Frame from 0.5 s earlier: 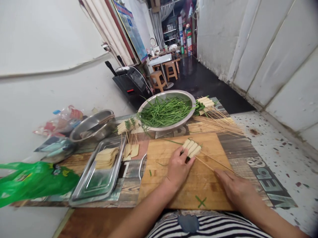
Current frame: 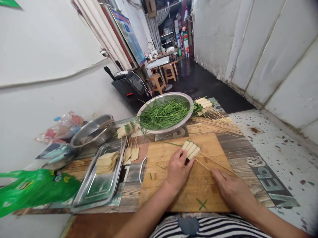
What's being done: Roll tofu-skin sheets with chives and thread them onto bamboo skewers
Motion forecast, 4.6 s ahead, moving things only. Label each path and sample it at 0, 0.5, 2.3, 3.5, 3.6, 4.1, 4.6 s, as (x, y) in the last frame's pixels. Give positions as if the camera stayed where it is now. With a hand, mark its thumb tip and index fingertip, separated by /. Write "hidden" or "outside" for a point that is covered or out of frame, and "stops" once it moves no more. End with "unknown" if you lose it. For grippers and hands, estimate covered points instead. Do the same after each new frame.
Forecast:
skewered tofu-skin chive rolls: (191, 149) (191, 150) hidden (119, 130) stops
small stack of tofu-skin sheets: (106, 161) (106, 161) (106, 161) (107, 161) (107, 161) (106, 161) (97, 146)
left hand: (192, 159)/(188, 151) (192, 159)/(189, 151) (157, 182)/(157, 173) (138, 211)/(138, 202) (135, 213)/(136, 203) (134, 215)/(136, 205) (128, 218)/(131, 207)

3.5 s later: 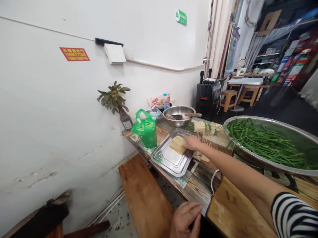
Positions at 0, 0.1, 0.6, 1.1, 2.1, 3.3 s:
small stack of tofu-skin sheets: (178, 143) (179, 143) (177, 143) (182, 128) (244, 182) (243, 182)
single tofu-skin sheet: hidden hidden hidden hidden (237, 178) (255, 175)
left hand: (198, 215)/(205, 208) (196, 214)/(202, 207) (191, 213)/(197, 206) (189, 211)/(195, 204) (229, 186)/(228, 171) (235, 198)/(244, 191)
right hand: (182, 146)/(184, 139) (181, 146)/(183, 140) (179, 148)/(181, 144) (184, 129)/(186, 131) (239, 190)/(239, 195) (268, 175)/(265, 181)

